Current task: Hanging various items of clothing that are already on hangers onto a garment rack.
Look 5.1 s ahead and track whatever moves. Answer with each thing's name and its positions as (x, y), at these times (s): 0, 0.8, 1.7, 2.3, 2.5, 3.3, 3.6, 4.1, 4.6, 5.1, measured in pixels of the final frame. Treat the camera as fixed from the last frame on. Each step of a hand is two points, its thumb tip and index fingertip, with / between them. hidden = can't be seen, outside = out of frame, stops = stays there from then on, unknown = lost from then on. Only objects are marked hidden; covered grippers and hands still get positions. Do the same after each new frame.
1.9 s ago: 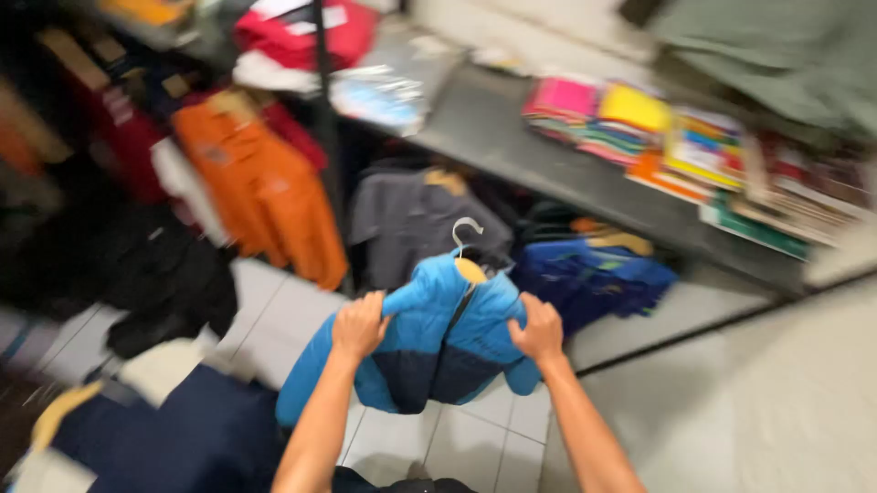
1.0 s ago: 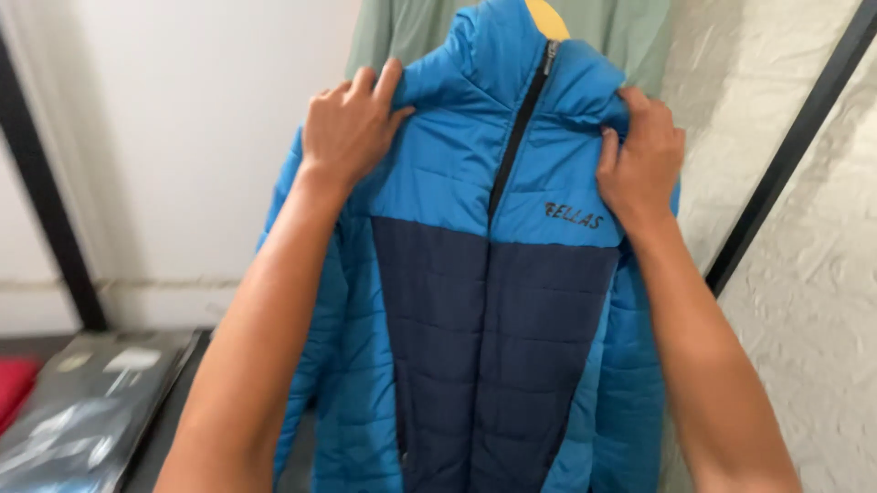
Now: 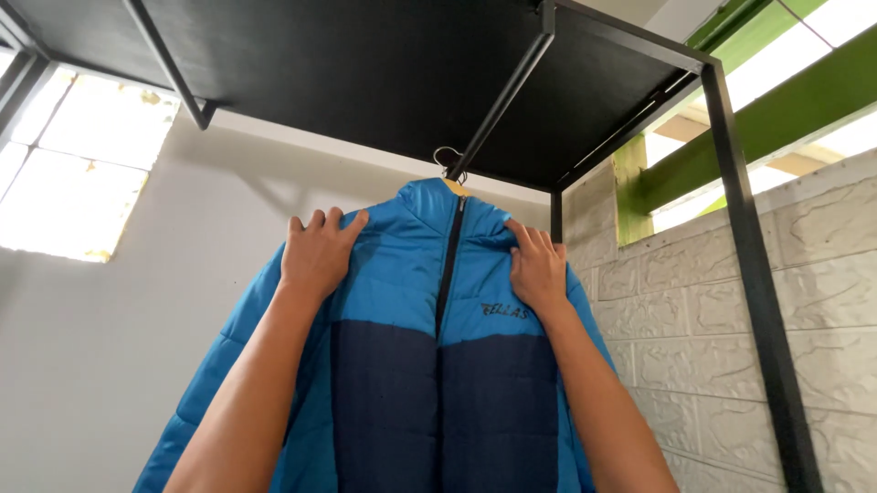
blue and navy puffer jacket on hanger: (438, 356) (446, 364) (461, 220) stops
left hand: (340, 240)/(363, 213) (406, 255)/(407, 224) (60, 324)/(51, 227) unknown
right hand: (514, 250)/(507, 221) (509, 266)/(513, 239) (163, 275)/(203, 221) unknown

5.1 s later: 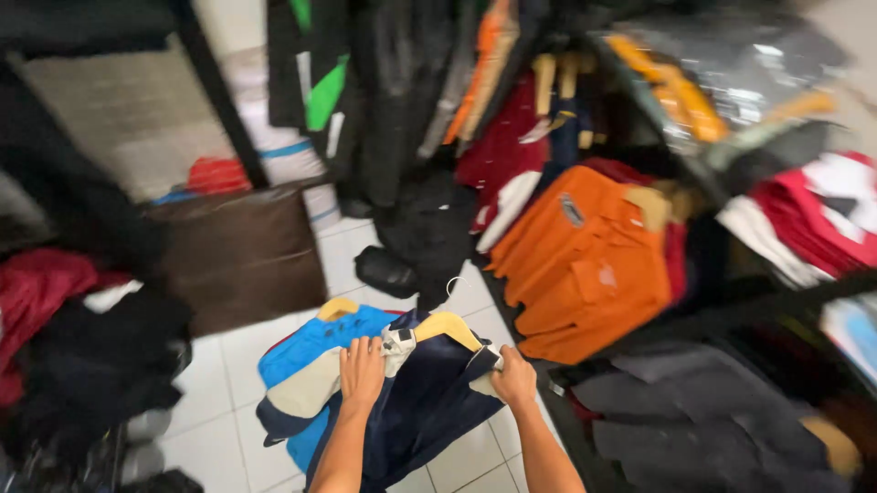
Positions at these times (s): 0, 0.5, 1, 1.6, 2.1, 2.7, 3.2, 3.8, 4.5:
navy and cream jacket on hanger: (418, 400) (637, 492) outside outside hidden hidden hidden hidden hidden
left hand: (382, 354)/(378, 342) (608, 417)/(611, 407) outside unknown
right hand: (496, 365)/(500, 355) outside outside unknown

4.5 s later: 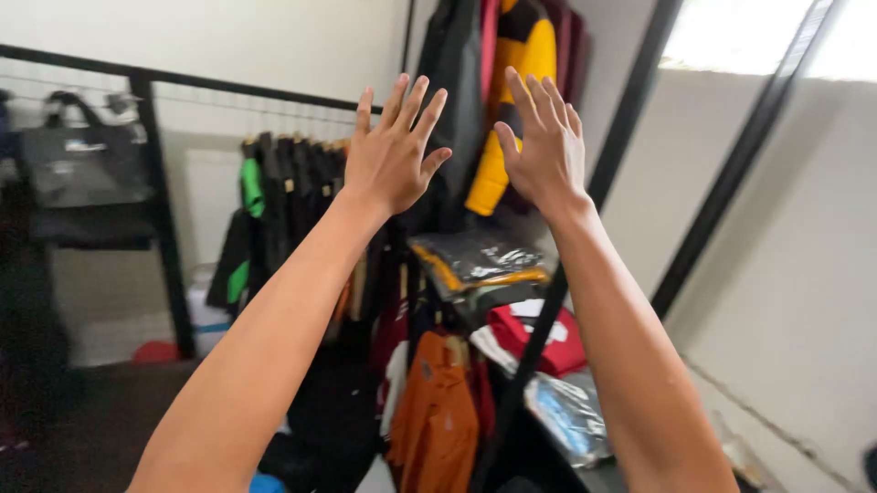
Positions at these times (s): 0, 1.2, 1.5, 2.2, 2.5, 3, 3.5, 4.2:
bright blue windbreaker on hanger: (267, 483) (267, 483) (267, 483) outside outside (327, 437) (541, 453) (608, 430)
left hand: (449, 152)/(441, 88) outside outside outside outside (323, 411)/(327, 399) (528, 359)/(533, 347) (665, 217)/(679, 189)
right hand: (499, 127)/(514, 67) outside/(240, 486) outside outside outside (403, 439)/(414, 424) (684, 490)/(704, 462) outside

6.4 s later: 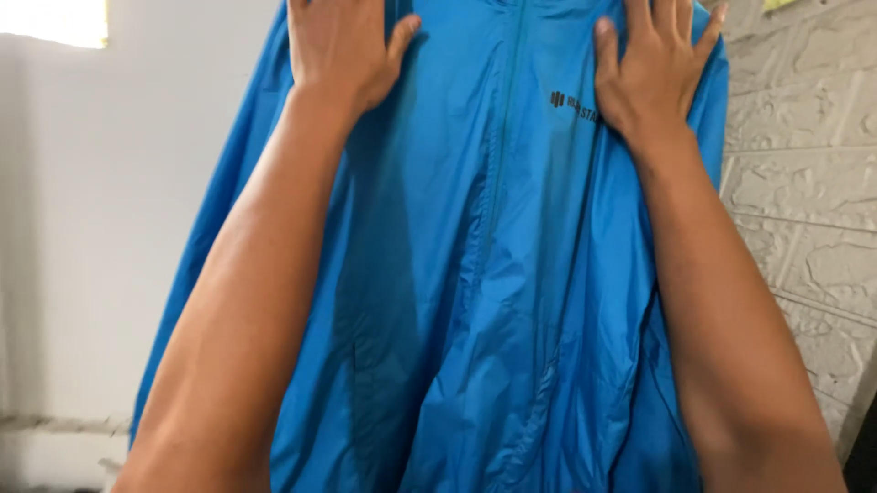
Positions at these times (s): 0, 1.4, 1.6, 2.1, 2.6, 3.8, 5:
bright blue windbreaker on hanger: (480, 246) hidden hidden hidden hidden hidden (539, 235)

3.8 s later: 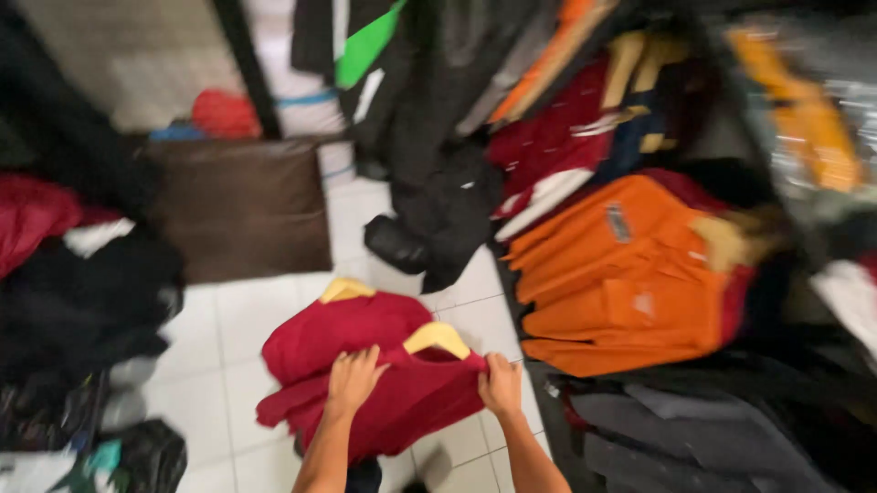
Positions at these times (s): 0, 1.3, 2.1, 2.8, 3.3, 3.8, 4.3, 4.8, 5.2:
maroon sweatshirt on hanger: (404, 400) outside hidden hidden hidden hidden hidden hidden hidden

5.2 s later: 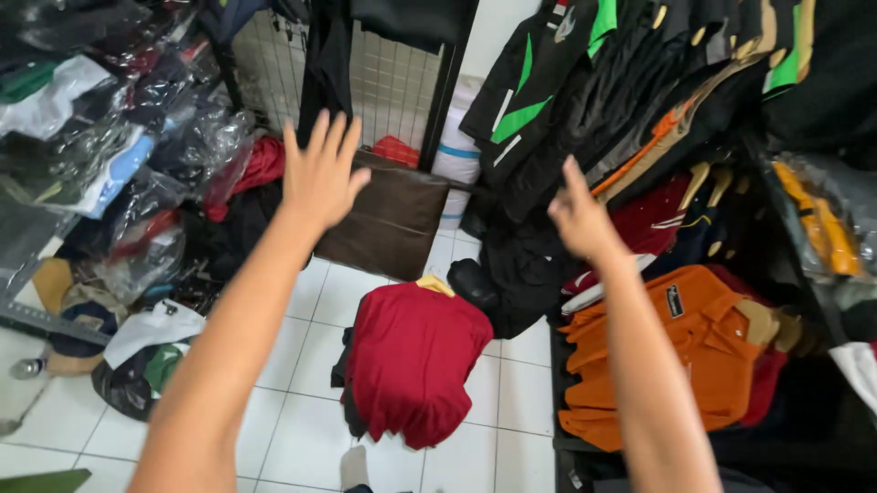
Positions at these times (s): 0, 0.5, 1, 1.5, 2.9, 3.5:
maroon sweatshirt on hanger: (414, 359) (414, 359) (409, 355) (410, 376) outside outside
left hand: (370, 175)/(356, 120) (381, 294)/(370, 271) (385, 296)/(378, 280) (383, 320)/(378, 309) outside unknown
right hand: (554, 208)/(574, 159) (459, 331)/(467, 305) (458, 319)/(465, 301) (458, 337)/(464, 327) outside unknown

